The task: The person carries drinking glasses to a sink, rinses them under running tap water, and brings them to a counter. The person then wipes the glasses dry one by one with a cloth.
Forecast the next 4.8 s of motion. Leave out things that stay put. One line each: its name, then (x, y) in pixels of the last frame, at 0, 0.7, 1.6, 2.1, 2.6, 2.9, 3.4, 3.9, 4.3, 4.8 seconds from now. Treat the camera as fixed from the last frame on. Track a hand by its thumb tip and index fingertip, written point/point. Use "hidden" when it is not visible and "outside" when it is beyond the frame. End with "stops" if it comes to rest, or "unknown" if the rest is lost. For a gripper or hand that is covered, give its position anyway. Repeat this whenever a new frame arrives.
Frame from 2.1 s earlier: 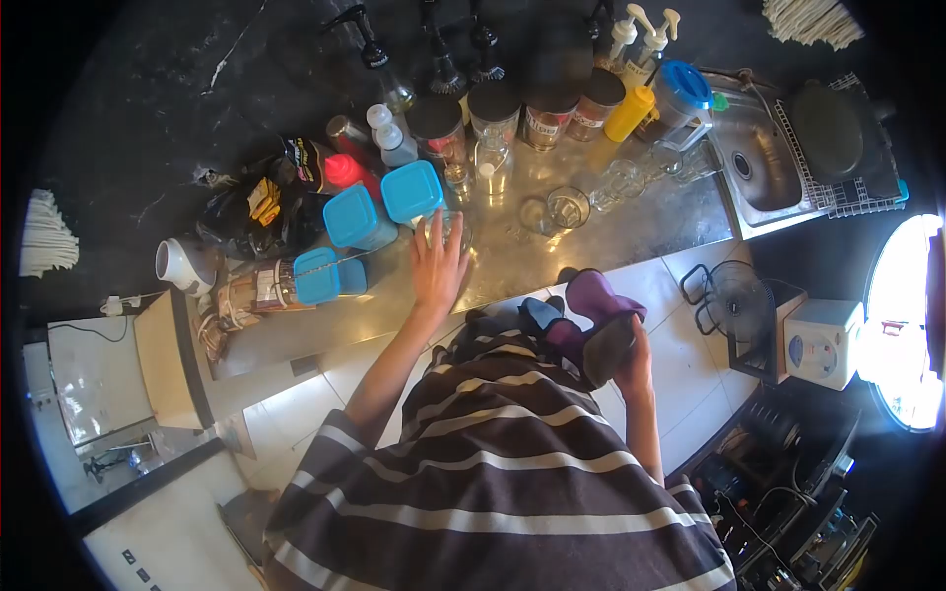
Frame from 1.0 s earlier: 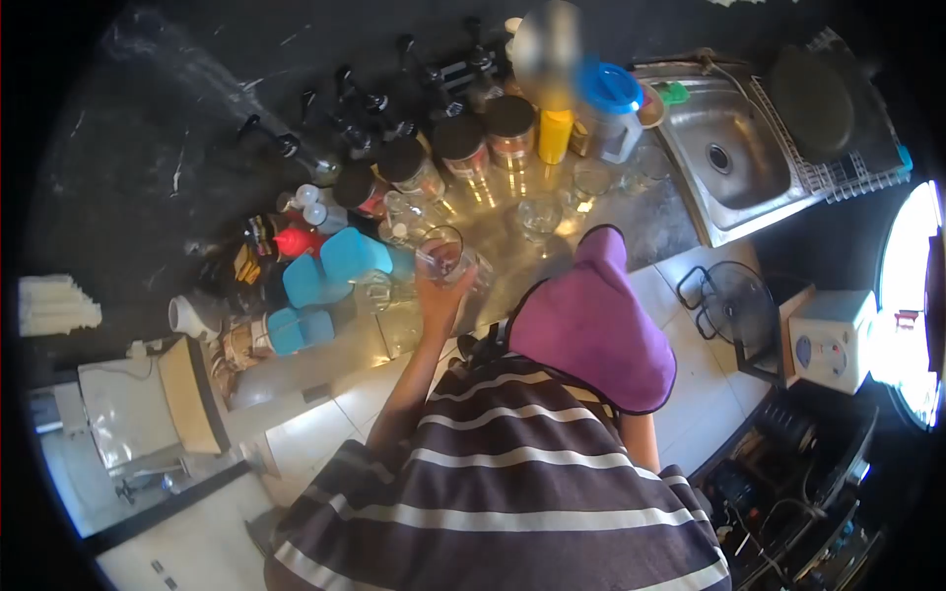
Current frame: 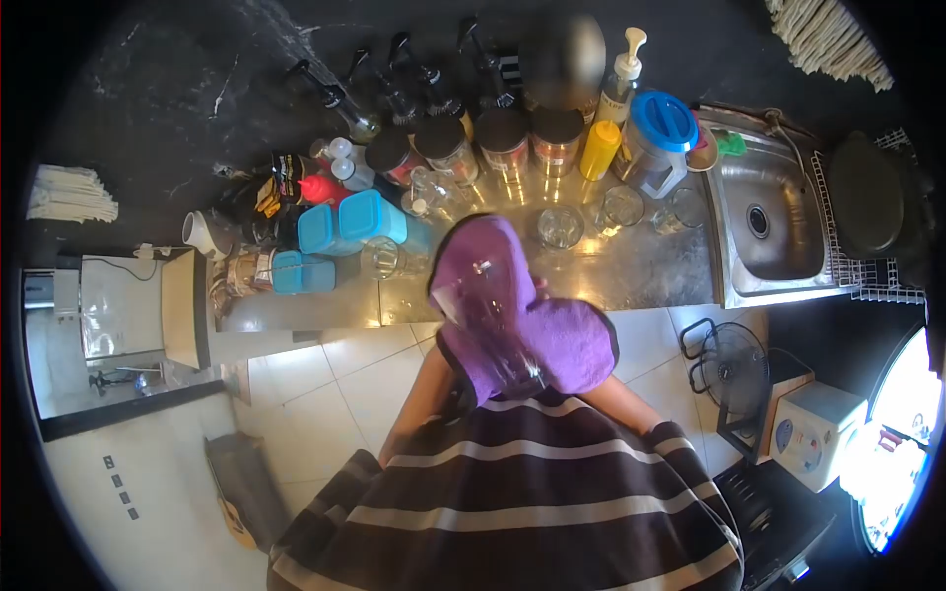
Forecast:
purple and grey cloth: (529, 325) (538, 325) (491, 320) (493, 328) (425, 320) (382, 295) (371, 293) (363, 298) (345, 316) (362, 326)
clear drinking glass: (495, 318) (474, 317) (465, 295) (482, 306) (416, 308) (384, 291) (369, 282) (357, 293) (340, 316) (359, 321)
left hand: (460, 314)/(468, 294) (472, 321)/(476, 308) (442, 292)/(474, 279) (456, 302)/(489, 301) (399, 309)/(414, 295) (360, 287)/(378, 273) (358, 280)/(369, 265) (361, 312)/(363, 284) (332, 326)/(364, 306) (353, 365)/(379, 322)
right hand: (514, 345)/(508, 316) (510, 346)/(504, 320) (503, 300)/(473, 315) (484, 335)/(496, 310) (456, 329)/(451, 299) (394, 305)/(404, 265) (376, 300)/(385, 265) (374, 291)/(374, 269) (348, 306)/(347, 285) (363, 367)/(350, 363)

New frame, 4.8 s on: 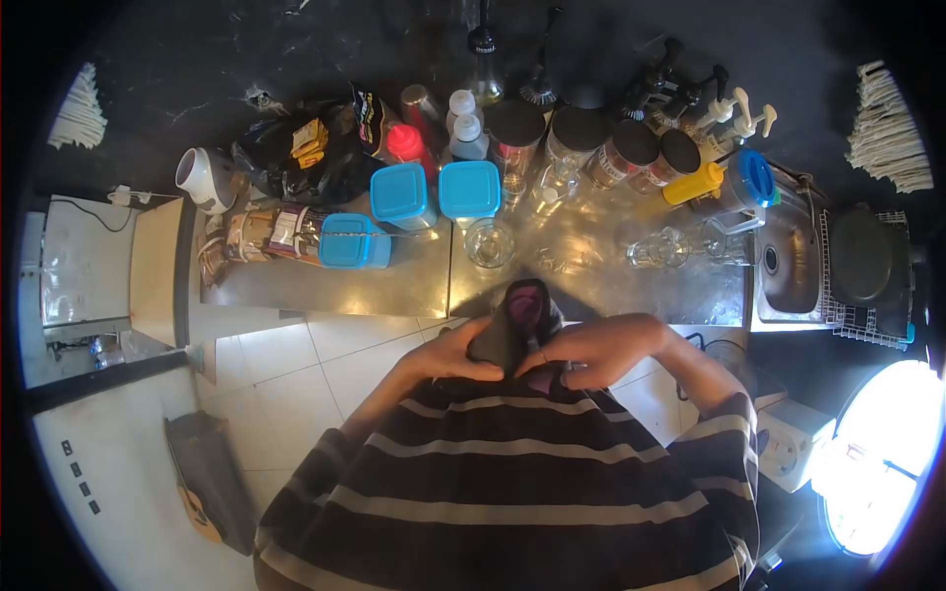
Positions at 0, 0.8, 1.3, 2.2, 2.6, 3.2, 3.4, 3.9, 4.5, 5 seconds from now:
purple and grey cloth: (520, 328) (502, 317) (505, 324) (535, 322) (526, 311) (562, 281) (586, 281) (614, 292) (521, 375) (516, 414)
clear drinking glass: (520, 322) (488, 323) (491, 320) (532, 308) (532, 308) (500, 279) (477, 292) (456, 319) (500, 381) (509, 408)
left hand: (501, 375)/(503, 320) (458, 339)/(467, 319) (462, 344)/(470, 313) (489, 338)/(481, 304) (469, 286)/(459, 260) (525, 296)/(505, 261) (449, 256)/(492, 277) (432, 279)/(479, 310) (514, 422)/(511, 345) (513, 437)/(523, 377)
right hand: (561, 381)/(522, 375) (566, 318)/(541, 321) (542, 322)/(534, 297) (573, 283)/(523, 267) (538, 293)/(536, 269) (563, 308)/(566, 275) (606, 280)/(620, 248) (612, 300)/(651, 278) (549, 401)/(543, 394) (523, 424)/(515, 423)

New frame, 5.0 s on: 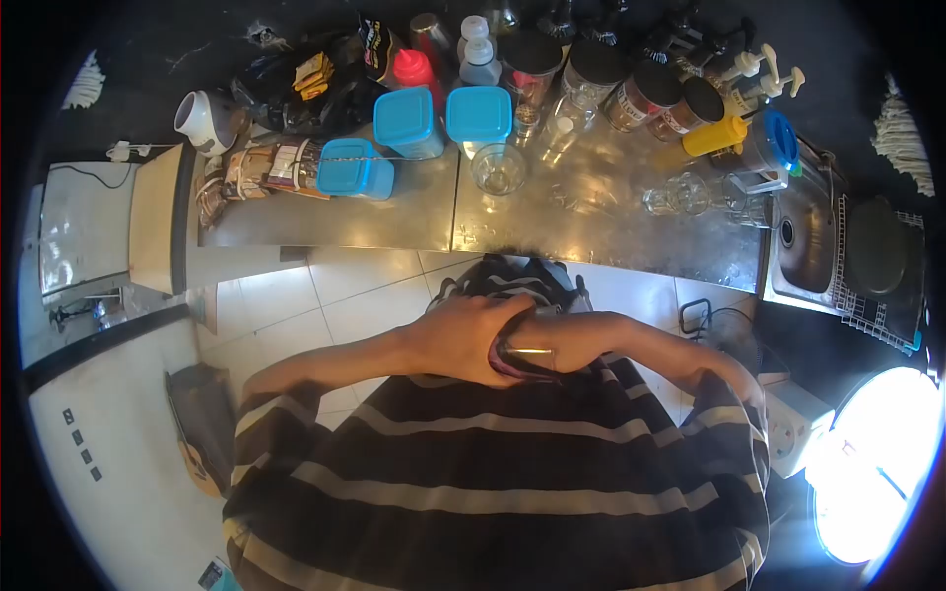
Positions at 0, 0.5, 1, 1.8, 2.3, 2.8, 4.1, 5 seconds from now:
purple and grey cloth: (517, 352) (538, 376) (531, 353) (592, 334) (697, 298) (728, 308) (784, 314) (749, 271)
clear drinking glass: (510, 343) (515, 353) (507, 345) (519, 329) (566, 233) (585, 176) (590, 163) (590, 163)
clear drinking glass: (674, 195) (674, 195) (674, 195) (674, 195) (674, 195) (674, 195) (670, 210) (704, 286)
left hand: (513, 377)/(528, 310) (511, 383)/(542, 311) (510, 382)/(516, 308) (520, 371)/(520, 292) (586, 261)/(562, 183) (613, 190)/(578, 159) (677, 198)/(667, 192) (701, 316)/(710, 258)
right hand: (525, 363)/(517, 362) (530, 365)/(502, 354) (548, 360)/(533, 365) (630, 342)/(600, 335) (725, 271)/(726, 271) (724, 307)/(731, 277) (782, 305)/(782, 285) (763, 317)/(753, 298)

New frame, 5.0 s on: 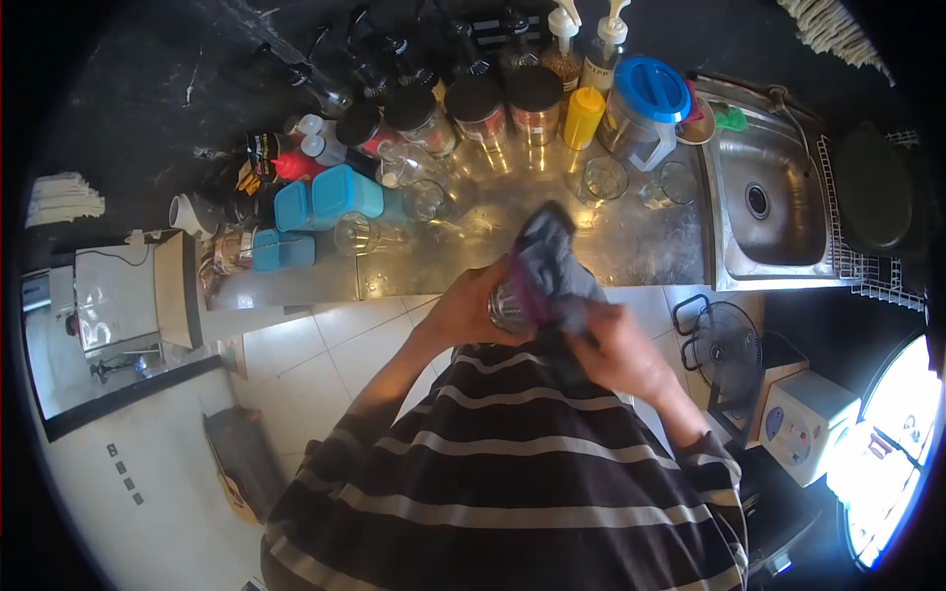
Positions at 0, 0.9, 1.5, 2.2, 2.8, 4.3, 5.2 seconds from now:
purple and grey cloth: (553, 278) (514, 359) (508, 383) (635, 322) (503, 310) (402, 271) (377, 285)
clear drinking glass: (513, 306) (489, 369) (499, 384) (438, 325) (496, 280) (409, 248) (379, 260)
left hand: (522, 338)/(526, 271) (488, 397)/(506, 347) (510, 406)/(499, 346) (414, 318)/(433, 266) (474, 318)/(455, 265) (383, 261)/(402, 240) (360, 241)/(364, 230)
right hand: (586, 332)/(572, 310) (504, 390)/(496, 386) (529, 386)/(511, 392) (647, 384)/(620, 351) (479, 317)/(492, 263) (388, 294)/(426, 238) (360, 315)/(391, 256)

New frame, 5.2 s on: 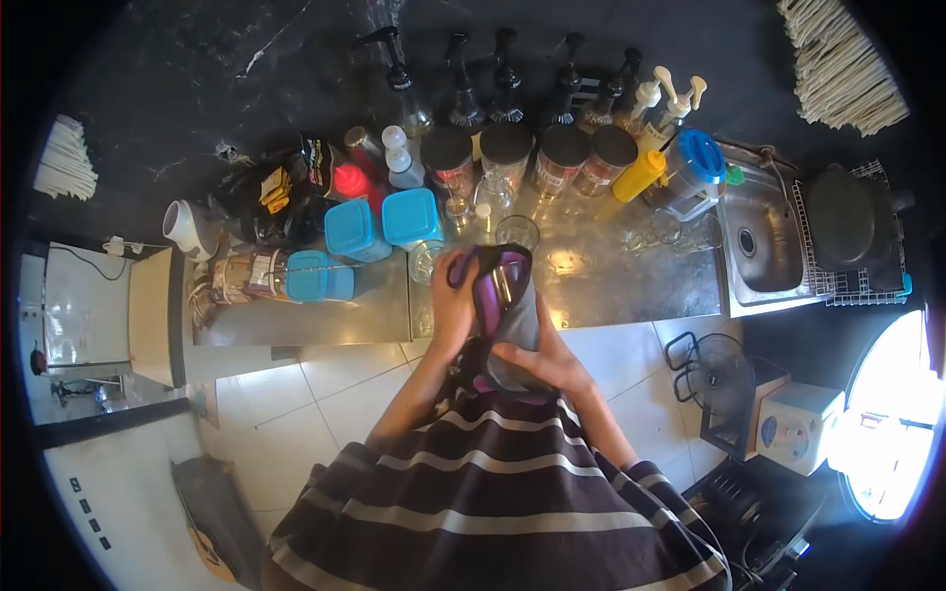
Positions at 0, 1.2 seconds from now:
purple and grey cloth: (506, 313) (537, 355)
clear drinking glass: (503, 288) (515, 341)
left hand: (481, 266)/(480, 256) (504, 326)/(496, 309)
right hand: (503, 342)/(521, 284) (545, 367)/(537, 352)

